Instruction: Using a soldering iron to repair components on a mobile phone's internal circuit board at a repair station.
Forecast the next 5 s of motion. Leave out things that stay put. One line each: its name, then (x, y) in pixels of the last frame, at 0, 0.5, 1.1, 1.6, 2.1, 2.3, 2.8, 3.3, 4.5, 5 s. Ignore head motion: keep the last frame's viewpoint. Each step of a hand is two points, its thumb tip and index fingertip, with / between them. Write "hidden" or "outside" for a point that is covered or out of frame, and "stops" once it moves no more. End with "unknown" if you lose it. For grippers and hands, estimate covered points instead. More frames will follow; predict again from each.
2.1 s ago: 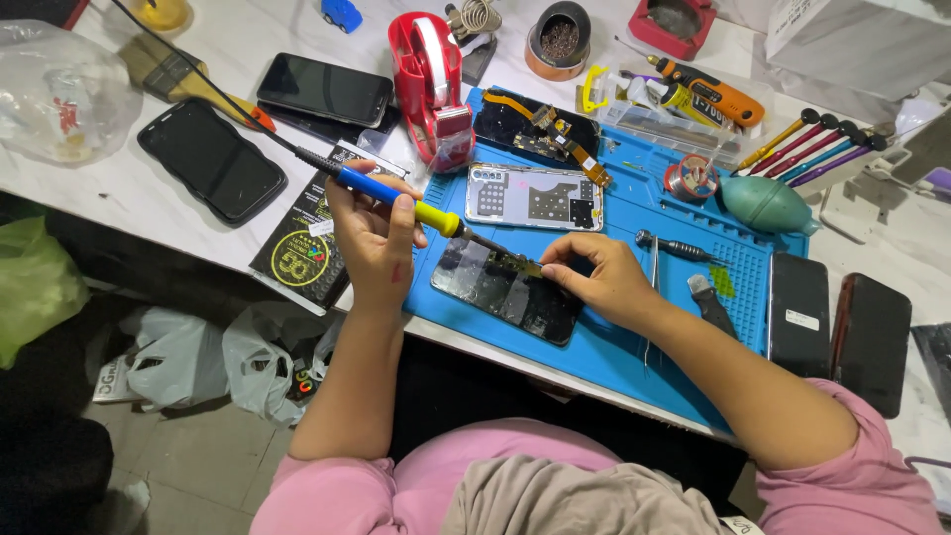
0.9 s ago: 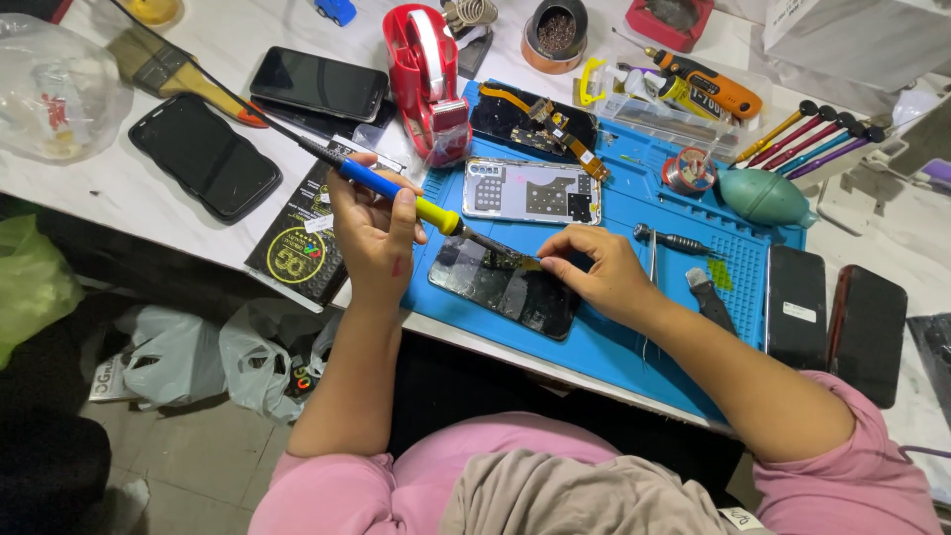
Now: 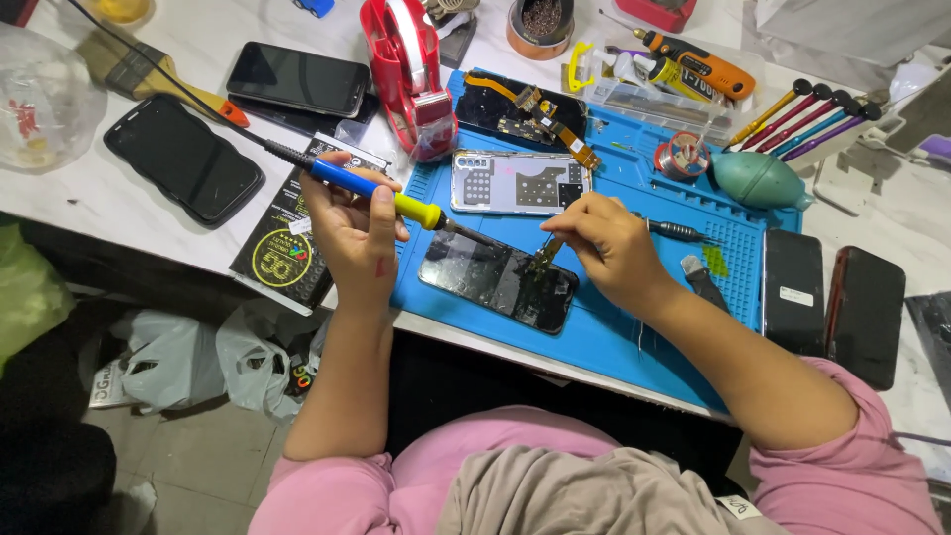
blue and yellow soldering iron: (377, 192) (378, 193) (381, 194) (379, 193) (383, 193) (388, 193) (396, 192) stops
small phone circuit board: (544, 256) (541, 270) (527, 271) (529, 263) (519, 258) (514, 257) (511, 265) stops
left hand: (381, 188)/(343, 158) (378, 188)/(340, 158) (381, 188)/(343, 158) (381, 188)/(343, 158) (385, 188)/(347, 157) (393, 188)/(358, 155) (400, 190)/(367, 157) (404, 191)/(373, 156) stops
right hand: (558, 227)/(546, 232) (550, 230)/(540, 241) (540, 299)/(542, 253) (549, 287)/(548, 250) (546, 273)/(544, 259) (542, 270)/(539, 258) (540, 268)/(538, 259) stops

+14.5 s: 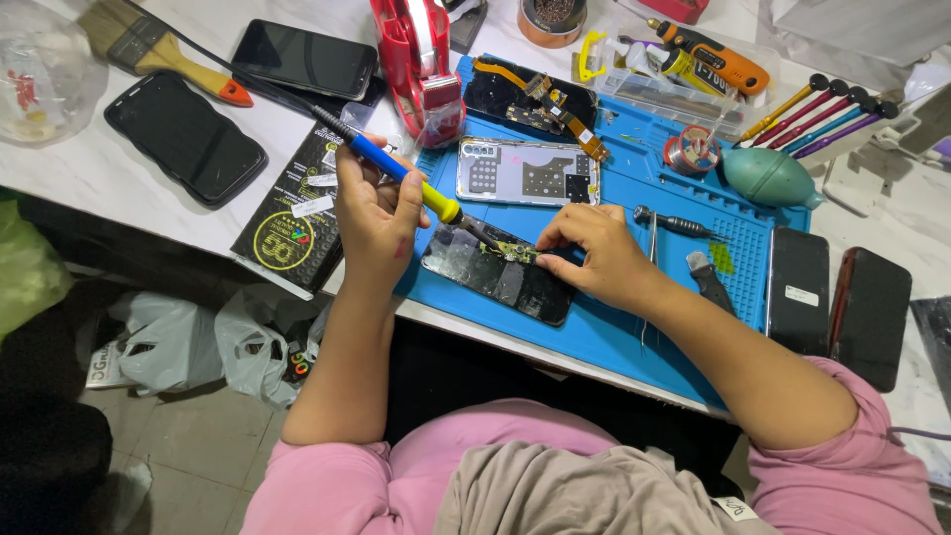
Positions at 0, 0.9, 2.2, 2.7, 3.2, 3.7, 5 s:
blue and yellow soldering iron: (406, 177) (401, 176) (389, 174) stops
small phone circuit board: (511, 253) (514, 249) (531, 227) (545, 226) stops
left hand: (413, 176)/(384, 143) (406, 170)/(378, 140) (392, 171)/(357, 143) (385, 173)/(353, 151) (378, 169)/(348, 149) (381, 168)/(352, 148) (386, 168)/(356, 148)
right hand: (538, 259)/(540, 249) (538, 259)/(534, 244) (547, 248)/(545, 236) (547, 250)/(558, 242) (546, 248)/(560, 243) (542, 249)/(555, 245) (538, 253)/(551, 247)

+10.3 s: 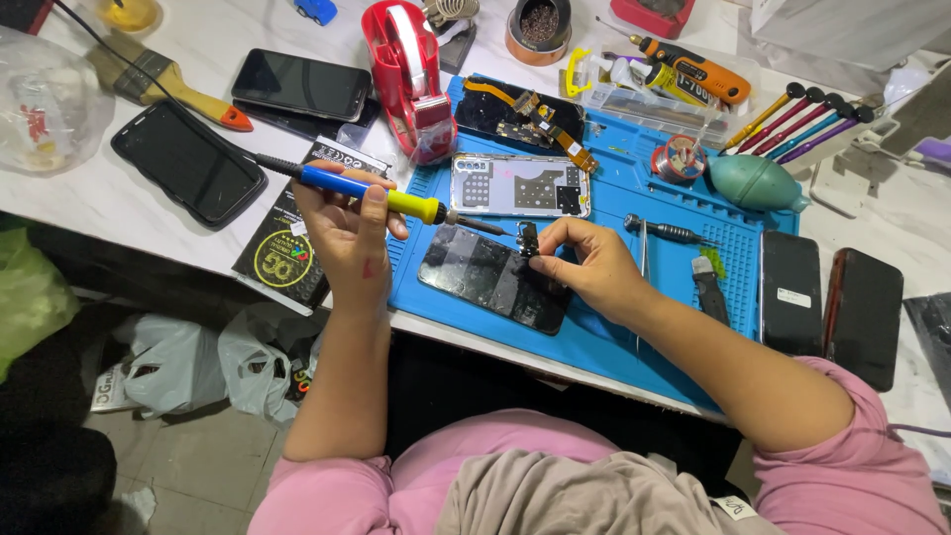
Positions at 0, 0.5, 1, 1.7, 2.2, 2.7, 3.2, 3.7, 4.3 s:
blue and yellow soldering iron: (371, 193) (369, 192) (371, 192) (371, 194) (372, 195) (374, 197) (374, 200) (353, 199) (360, 196)
small phone circuit board: (528, 241) (527, 240) (527, 240) (525, 248) (523, 255) (522, 269) (523, 275) (531, 246) (525, 236)
right hand: (534, 261)/(545, 257) (534, 261)/(544, 258) (533, 262)/(544, 258) (530, 263)/(540, 261) (529, 269)/(538, 265) (528, 283)/(532, 278) (532, 289)/(532, 285) (538, 269)/(542, 262) (540, 266)/(539, 254)

